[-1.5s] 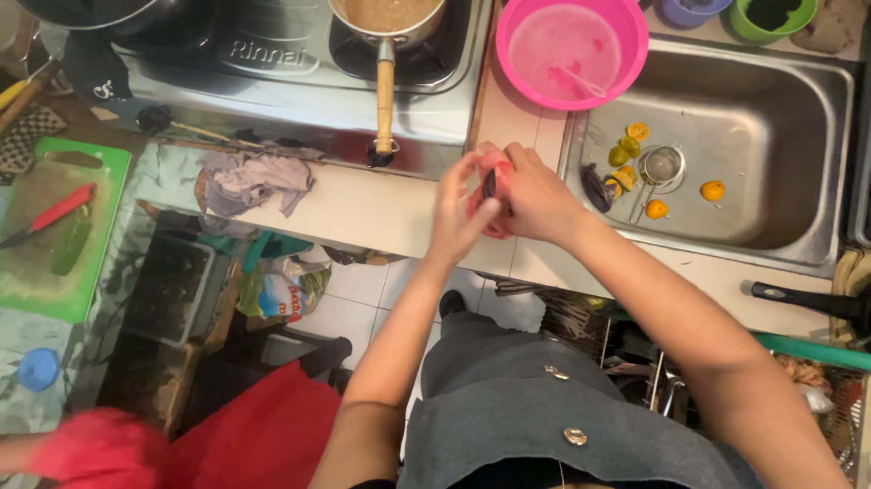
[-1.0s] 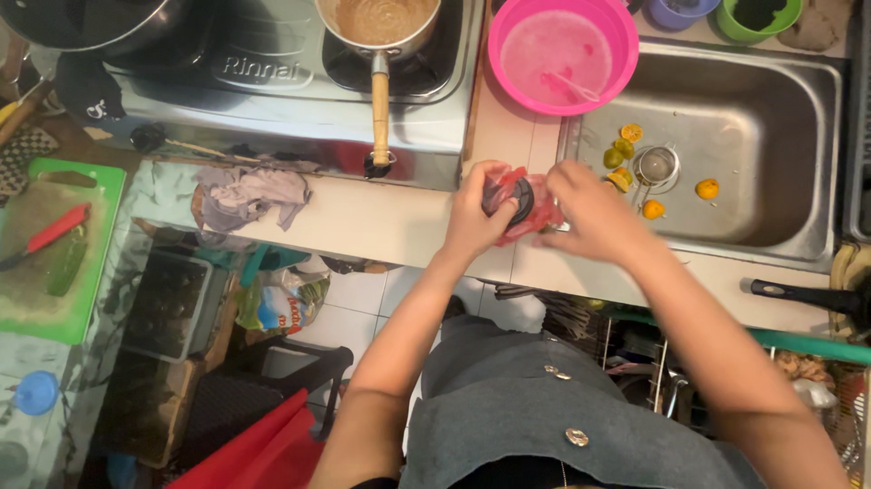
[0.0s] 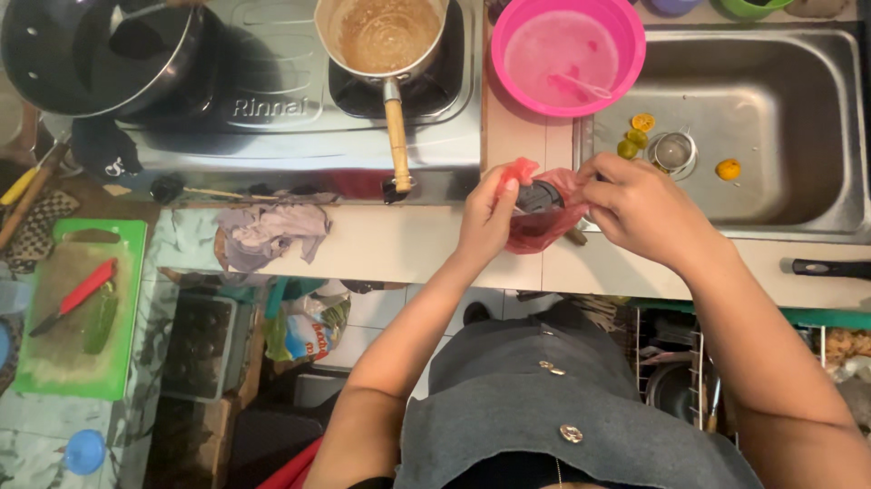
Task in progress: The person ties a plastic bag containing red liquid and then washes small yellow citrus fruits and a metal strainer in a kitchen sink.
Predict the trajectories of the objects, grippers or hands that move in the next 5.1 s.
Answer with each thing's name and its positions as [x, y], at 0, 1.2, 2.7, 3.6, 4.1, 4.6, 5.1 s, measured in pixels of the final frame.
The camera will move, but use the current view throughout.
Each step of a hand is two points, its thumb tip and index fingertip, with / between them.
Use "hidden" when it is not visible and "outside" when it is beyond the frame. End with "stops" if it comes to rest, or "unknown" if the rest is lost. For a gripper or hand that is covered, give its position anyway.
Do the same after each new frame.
red plastic bag with a drink container: [540, 212] [540, 204] [530, 217] [522, 224] [534, 214] [534, 214] [529, 208]
left hand: [512, 181]/[526, 170] [504, 161]/[519, 165] [527, 164]/[516, 175] [467, 158]/[463, 177] [548, 226]/[534, 185] [554, 244]/[525, 175] [546, 238]/[520, 181]
right hand: [588, 209]/[577, 199] [577, 168]/[562, 135] [544, 196]/[536, 176] [580, 253]/[583, 258] [569, 233]/[579, 205] [554, 225]/[560, 194] [555, 215]/[552, 183]

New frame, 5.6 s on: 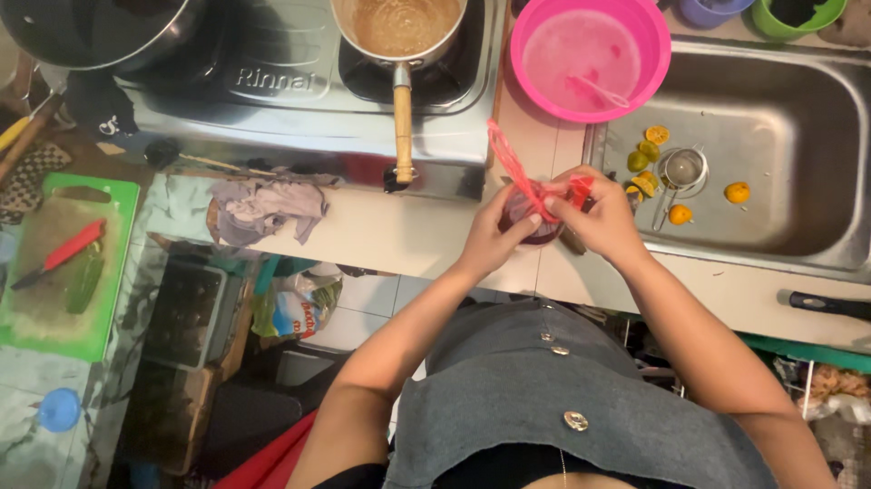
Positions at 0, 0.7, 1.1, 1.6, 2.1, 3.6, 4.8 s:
red plastic bag with a drink container: [532, 213] [538, 206] [535, 204] [538, 219] [531, 219] [549, 219] [552, 211]
left hand: [537, 220]/[533, 185] [552, 240]/[537, 178] [549, 237]/[531, 177] [537, 217]/[532, 173] [533, 258]/[521, 183] [536, 163]/[546, 158] [552, 210]/[550, 180]
right hand: [549, 203]/[546, 187] [548, 223]/[547, 179] [571, 205]/[578, 183] [557, 199]/[565, 187] [536, 249]/[523, 174] [580, 216]/[560, 215] [564, 230]/[563, 237]

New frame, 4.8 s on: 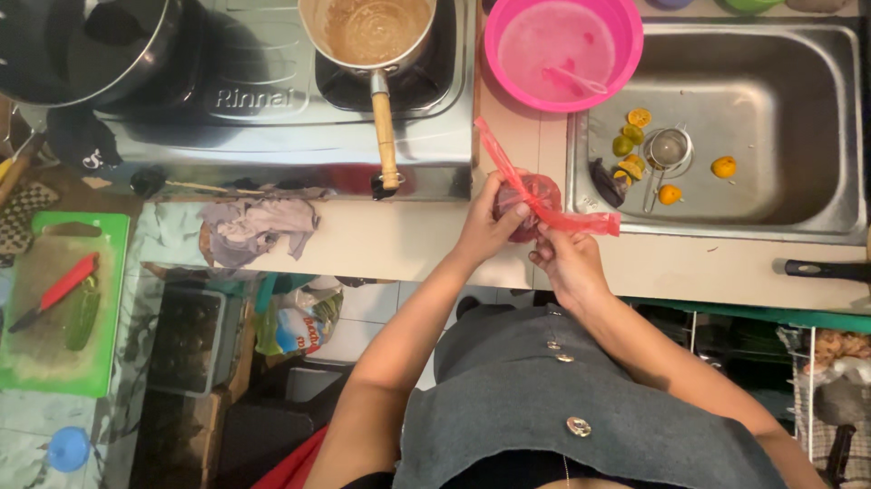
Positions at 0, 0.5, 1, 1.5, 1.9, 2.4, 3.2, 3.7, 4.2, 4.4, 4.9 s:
red plastic bag with a drink container: [528, 206] [529, 208] [519, 216] [520, 223] [521, 226] [520, 232] [505, 228] [490, 234] [457, 272] [436, 291] [328, 351]
left hand: [527, 205]/[523, 176] [528, 207]/[523, 177] [519, 192]/[529, 175] [515, 175]/[525, 177] [518, 181]/[529, 181] [528, 209]/[540, 183] [522, 219]/[525, 193] [521, 248]/[467, 180] [500, 262]/[442, 224] [484, 265]/[418, 237] [412, 285]/[350, 274]
right hand: [543, 225]/[542, 231] [543, 229]/[544, 227] [542, 228]/[539, 210] [538, 248]/[532, 232] [544, 239]/[534, 228] [548, 187]/[521, 162] [517, 176]/[489, 144] [488, 176]/[469, 159] [438, 210]/[413, 200] [417, 227]/[392, 223] [298, 287]/[273, 282]

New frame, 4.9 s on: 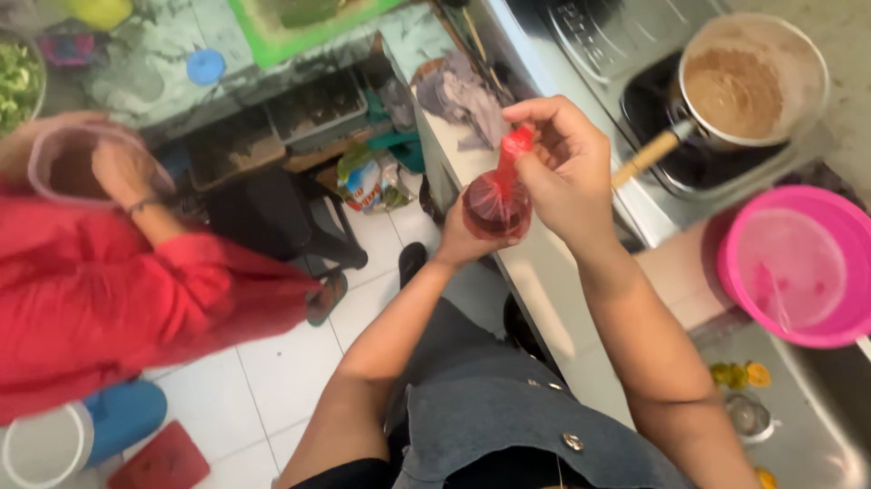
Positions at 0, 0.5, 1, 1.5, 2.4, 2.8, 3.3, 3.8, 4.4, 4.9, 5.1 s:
red plastic bag with a drink container: [497, 201] outside outside outside outside outside outside hidden hidden hidden hidden
left hand: [516, 241]/[493, 180] [331, 79]/[296, 38] outside [112, 5]/outside [139, 12]/[31, 11] [203, 23]/[160, 16] outside [540, 161]/[548, 156] [666, 367]/[683, 362] [709, 385]/[727, 383] [726, 383]/[745, 379]
right hand: [513, 144]/[512, 120] outside outside outside outside outside outside [554, 192]/[565, 174] [710, 440]/[719, 437] [699, 394]/[719, 397] [705, 381]/[729, 384]

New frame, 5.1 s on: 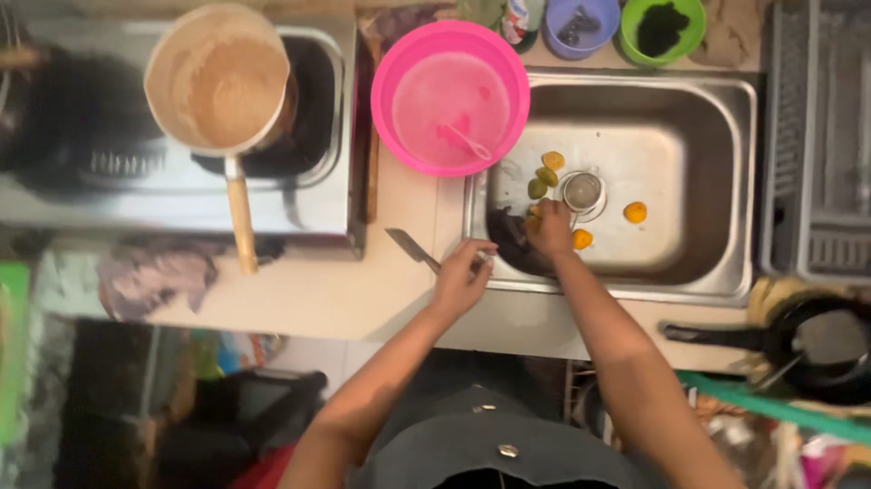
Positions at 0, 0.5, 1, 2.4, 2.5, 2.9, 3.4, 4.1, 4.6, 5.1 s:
bunch of squeezed yellow citrus halves: [536, 213] [536, 215] [536, 217] [593, 377] [580, 399] [539, 447] [540, 465] hidden hidden hidden
left hand: [491, 262]/[493, 246] [504, 245]/[505, 229] [515, 240]/[518, 226] [525, 323]/[534, 310] [526, 330]/[534, 318] [539, 412]/[546, 403] [521, 431]/[533, 424] [504, 431]/[512, 422] [523, 426]/[533, 416] [520, 372]/[529, 361]
right hand: [528, 222]/[538, 204] [534, 237]/[528, 204] [538, 225]/[535, 208] [628, 372]/[594, 355] [613, 396]/[581, 377] [563, 442]/[540, 428] [559, 457]/[539, 444] [600, 377]/[577, 371] [546, 395]/[543, 382] [564, 354]/[557, 342]

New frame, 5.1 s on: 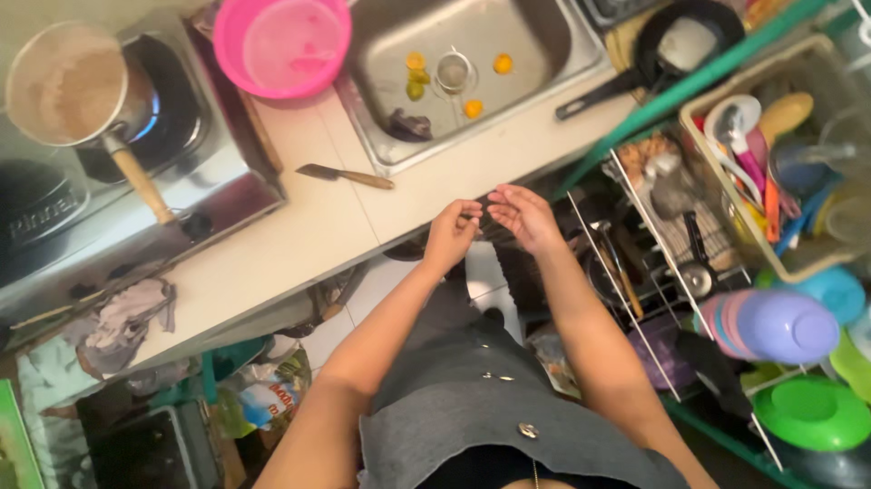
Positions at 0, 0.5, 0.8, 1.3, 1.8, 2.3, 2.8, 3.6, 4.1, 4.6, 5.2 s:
bunch of green and yellow citrus halves: [416, 76] [416, 76] [416, 76] [416, 76] [416, 76] [425, 64] [425, 85] [421, 89] [414, 116] [444, 132] [492, 184]
left hand: [476, 220]/[477, 207] [435, 148]/[434, 133] [421, 121]/[420, 109] [409, 106]/[405, 97] [410, 109]/[407, 101] [417, 102]/[414, 94] [419, 107]/[414, 100] [411, 121]/[404, 114] [402, 149]/[394, 142] [414, 173]/[411, 163] [443, 234]/[444, 225]
right hand: [511, 193]/[502, 188] [488, 113]/[484, 106] [480, 97]/[477, 93] [459, 105]/[460, 94] [465, 112]/[467, 104] [429, 49]/[417, 35] [428, 99]/[404, 62] [408, 96]/[409, 88] [392, 109]/[393, 103] [428, 114]/[428, 116] [497, 163]/[482, 169]

